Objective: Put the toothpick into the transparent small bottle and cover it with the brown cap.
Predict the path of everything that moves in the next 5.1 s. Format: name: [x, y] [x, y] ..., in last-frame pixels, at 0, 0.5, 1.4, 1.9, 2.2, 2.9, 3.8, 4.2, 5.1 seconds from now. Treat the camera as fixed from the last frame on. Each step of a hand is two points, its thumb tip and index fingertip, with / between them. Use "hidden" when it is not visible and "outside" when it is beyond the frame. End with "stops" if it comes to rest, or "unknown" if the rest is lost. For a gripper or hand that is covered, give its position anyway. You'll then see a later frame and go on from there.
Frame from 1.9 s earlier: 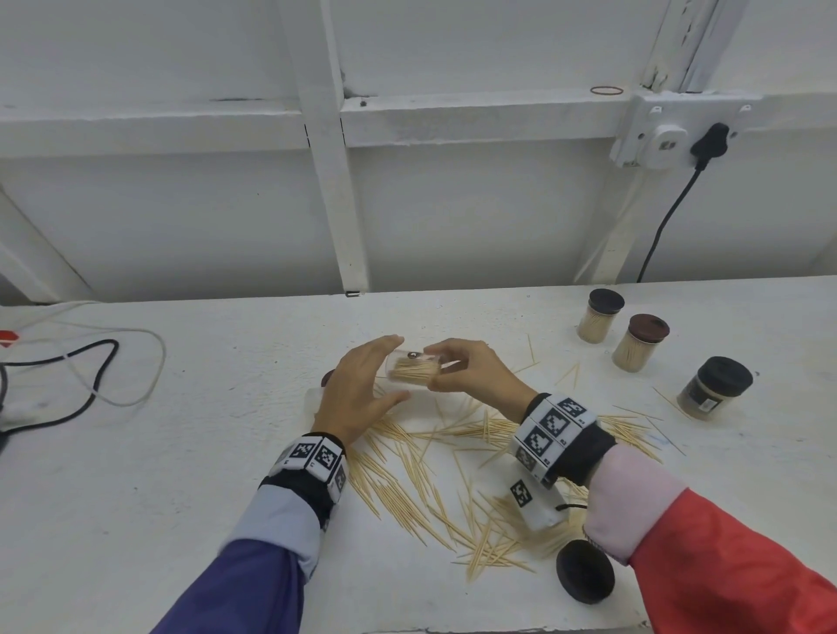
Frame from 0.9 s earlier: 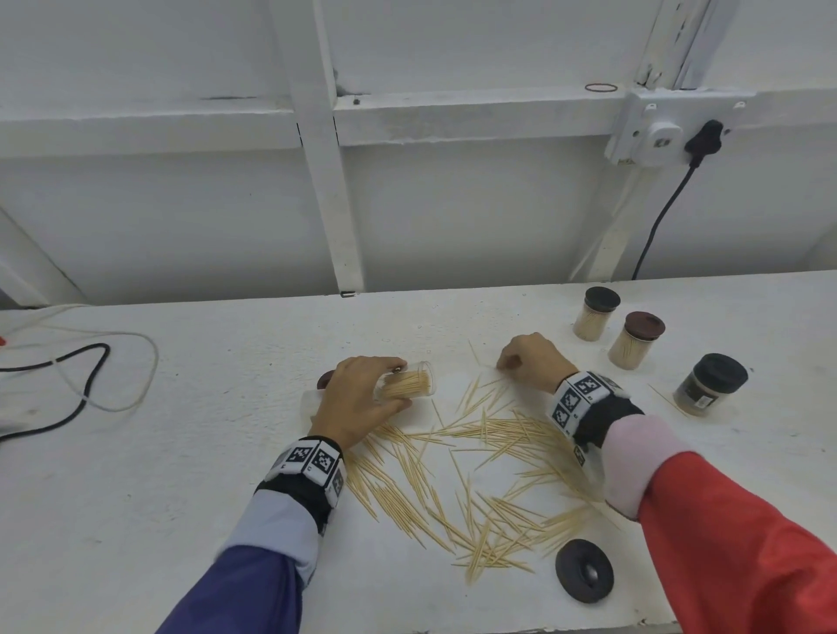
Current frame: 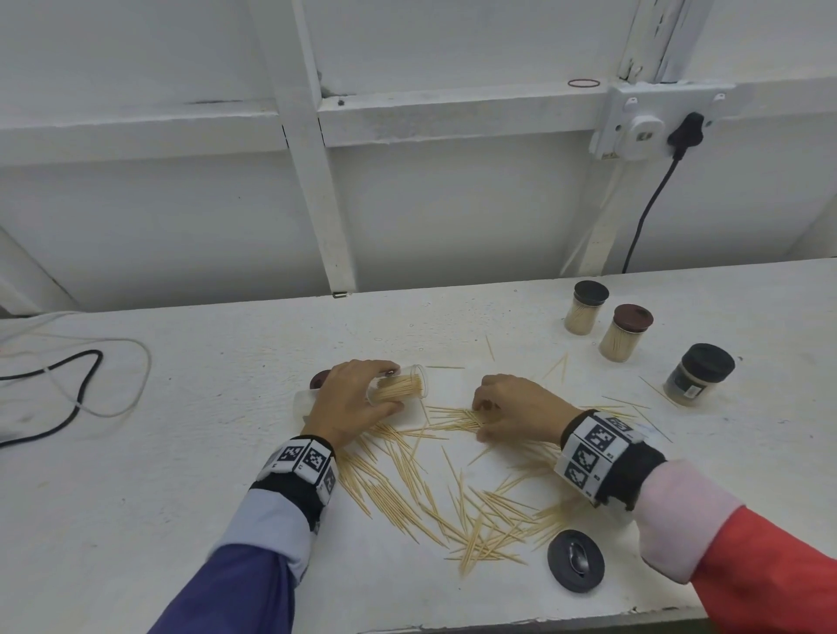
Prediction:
small transparent bottle: [399, 384] [399, 387] [401, 385] [403, 377] [401, 377] [402, 379] [396, 379] [393, 380] [392, 366]
bunch of toothpicks: [464, 417] [459, 418] [438, 382] [412, 365] [409, 369] [402, 368] [388, 360] [382, 356] [379, 344]
left hand: [401, 404]/[396, 368] [400, 405]/[396, 368] [405, 404]/[397, 366] [406, 394]/[393, 359] [407, 394]/[392, 357] [409, 395]/[394, 359] [409, 392]/[391, 357] [405, 392]/[389, 358] [402, 380]/[384, 348]
right hand: [475, 434]/[475, 410] [493, 415]/[488, 420] [456, 377]/[456, 384] [431, 353]/[429, 355] [430, 372]/[426, 359] [429, 363]/[427, 354] [428, 384]/[414, 362] [422, 392]/[410, 372] [410, 344]/[399, 331]

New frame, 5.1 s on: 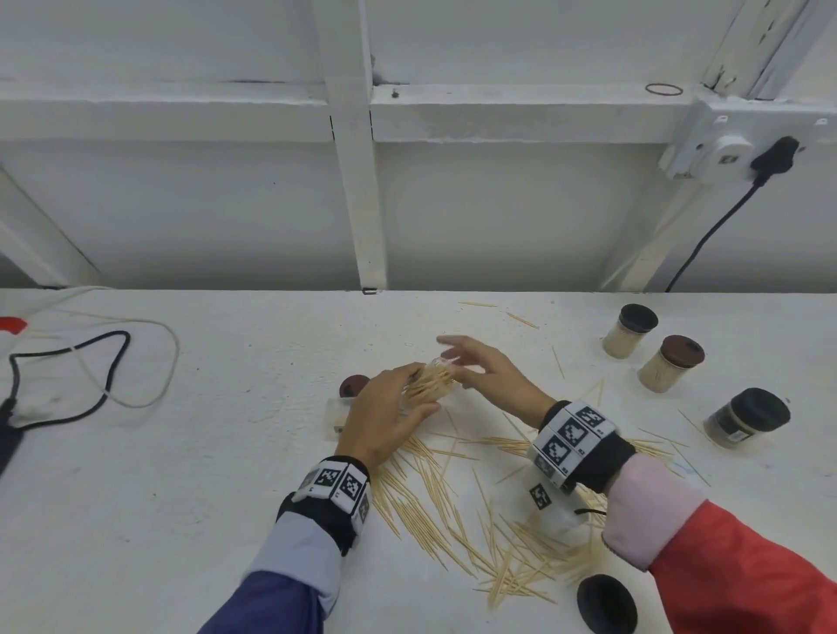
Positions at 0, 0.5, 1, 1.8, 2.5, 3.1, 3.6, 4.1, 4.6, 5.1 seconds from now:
single toothpick: [522, 320] [522, 320] hidden hidden [491, 356] [429, 355] [426, 349] hidden hidden hidden
single toothpick: [477, 305] [477, 305] [477, 305] [477, 305] [477, 305] hidden hidden [467, 315] [469, 339] hidden
right hand: [448, 363]/[437, 346] [432, 367]/[431, 369] [525, 323]/[521, 321] [524, 342]/[521, 345] [492, 353]/[495, 359] [428, 351]/[435, 343] [478, 316]/[466, 299] [485, 314]/[473, 311] [488, 329]/[483, 334] [479, 345]/[480, 345]

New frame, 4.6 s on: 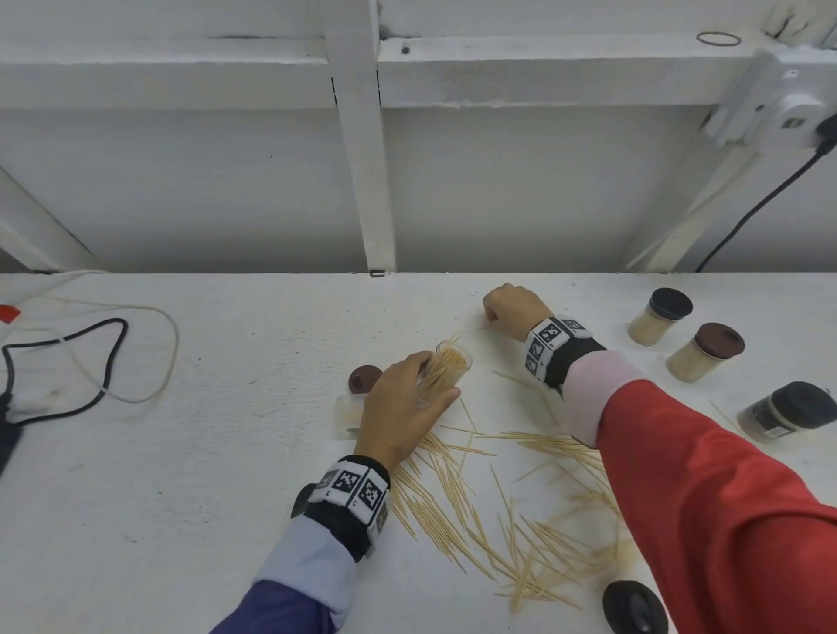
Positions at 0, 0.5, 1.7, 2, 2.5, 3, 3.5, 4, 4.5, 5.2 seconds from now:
single toothpick: [484, 325] hidden [447, 346] [440, 349] hidden hidden hidden hidden hidden hidden
left hand: [457, 387]/[431, 353] [456, 387]/[429, 352] [457, 386]/[432, 355] [456, 384]/[432, 355] [444, 380]/[427, 340] [442, 381]/[418, 329] [441, 381]/[427, 335] [446, 383]/[432, 346] [451, 387]/[437, 349] [453, 389]/[439, 349]
right hand: [505, 315]/[500, 319] [495, 332]/[497, 333] [451, 341]/[451, 336] [447, 338]/[440, 340] [441, 364]/[433, 338] [449, 381]/[453, 347] [449, 379]/[448, 345] [468, 341]/[463, 333] [525, 454]/[527, 402] [539, 417]/[523, 421]

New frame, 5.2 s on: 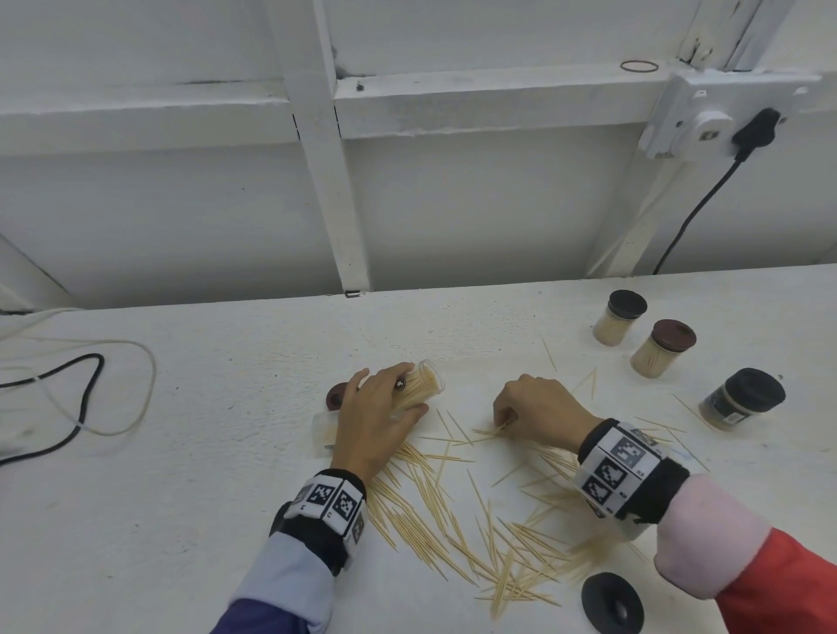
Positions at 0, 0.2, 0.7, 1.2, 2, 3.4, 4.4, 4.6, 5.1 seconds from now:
bunch of toothpicks: [498, 430] [489, 427] [444, 376] [441, 376] [433, 382] hidden hidden hidden hidden
bunch of toothpicks: hidden hidden hidden hidden [502, 433] [502, 433] [504, 434] [507, 435] [481, 376]
left hand: [426, 398]/[411, 360] [429, 399]/[412, 361] [436, 409]/[423, 368] [437, 409]/[418, 365] [439, 409]/[417, 367] [430, 399]/[403, 343] [429, 405]/[422, 353] [430, 406]/[417, 358] [441, 421]/[426, 360]
right hand: [511, 420]/[497, 426] [501, 422]/[490, 424] [454, 378]/[448, 373] [449, 383]/[437, 371] [470, 389]/[468, 369] [544, 430]/[527, 433] [539, 428]/[523, 432] [540, 433]/[526, 437] [477, 373]/[477, 363]

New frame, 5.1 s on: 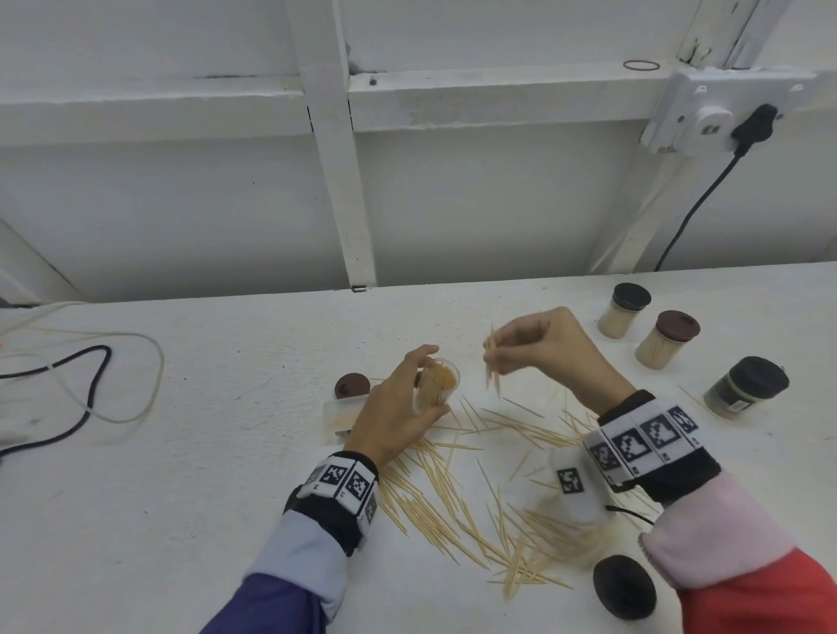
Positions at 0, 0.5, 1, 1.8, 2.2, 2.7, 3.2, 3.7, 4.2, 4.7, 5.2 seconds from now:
bunch of toothpicks: [492, 361] [435, 372] [434, 379] hidden hidden hidden hidden hidden hidden hidden hidden
bunch of toothpicks: hidden hidden hidden [516, 425] [516, 425] [513, 432] [520, 429] [492, 352] [437, 376] [447, 372] hidden
left hand: [451, 408]/[436, 347] [453, 407]/[435, 338] [455, 406]/[434, 334] [455, 410]/[441, 344] [453, 408]/[447, 371] [450, 410]/[447, 375] [451, 411]/[438, 355] [453, 413]/[440, 356] [455, 409]/[436, 341] [456, 410]/[440, 340] [453, 404]/[448, 355]
right hand: [488, 357]/[488, 348] [431, 375]/[434, 365] [435, 375]/[440, 371] [464, 358]/[463, 355] [536, 448]/[534, 404] [546, 427]/[536, 429] [528, 421]/[529, 420] [491, 344]/[487, 325] [440, 372]/[437, 367] [453, 355]/[448, 352] [478, 379]/[474, 369]

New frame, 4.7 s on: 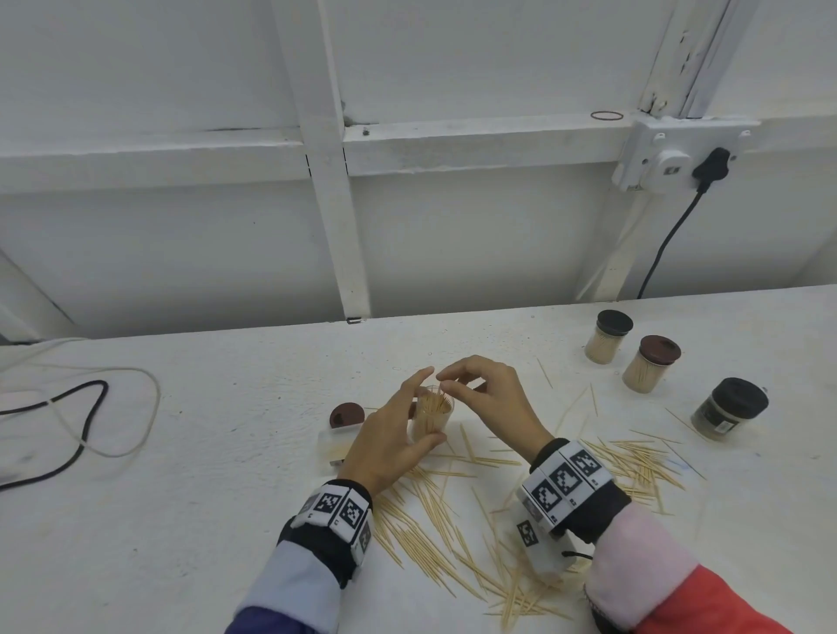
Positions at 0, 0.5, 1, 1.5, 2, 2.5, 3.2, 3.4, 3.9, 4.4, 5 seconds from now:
bunch of toothpicks: hidden [493, 460] [484, 461] [483, 461] [486, 465] [491, 442] [428, 393] [424, 400] hidden hidden hidden
left hand: [448, 437]/[431, 367] [445, 430]/[440, 381] [444, 431]/[433, 392] [447, 435]/[430, 401] [446, 438]/[432, 387] [445, 437]/[431, 384] [446, 432]/[424, 367] [445, 430]/[421, 364] [443, 427]/[416, 358] [438, 423]/[412, 357] [435, 427]/[414, 363]
right hand: [445, 381]/[440, 379] [470, 405]/[466, 396] [495, 455]/[487, 449] [495, 458]/[499, 458] [506, 453]/[498, 458] [494, 449]/[490, 448] [430, 383]/[431, 380] [424, 394]/[422, 387] [429, 387]/[422, 378] [439, 368]/[431, 371] [483, 427]/[475, 429]

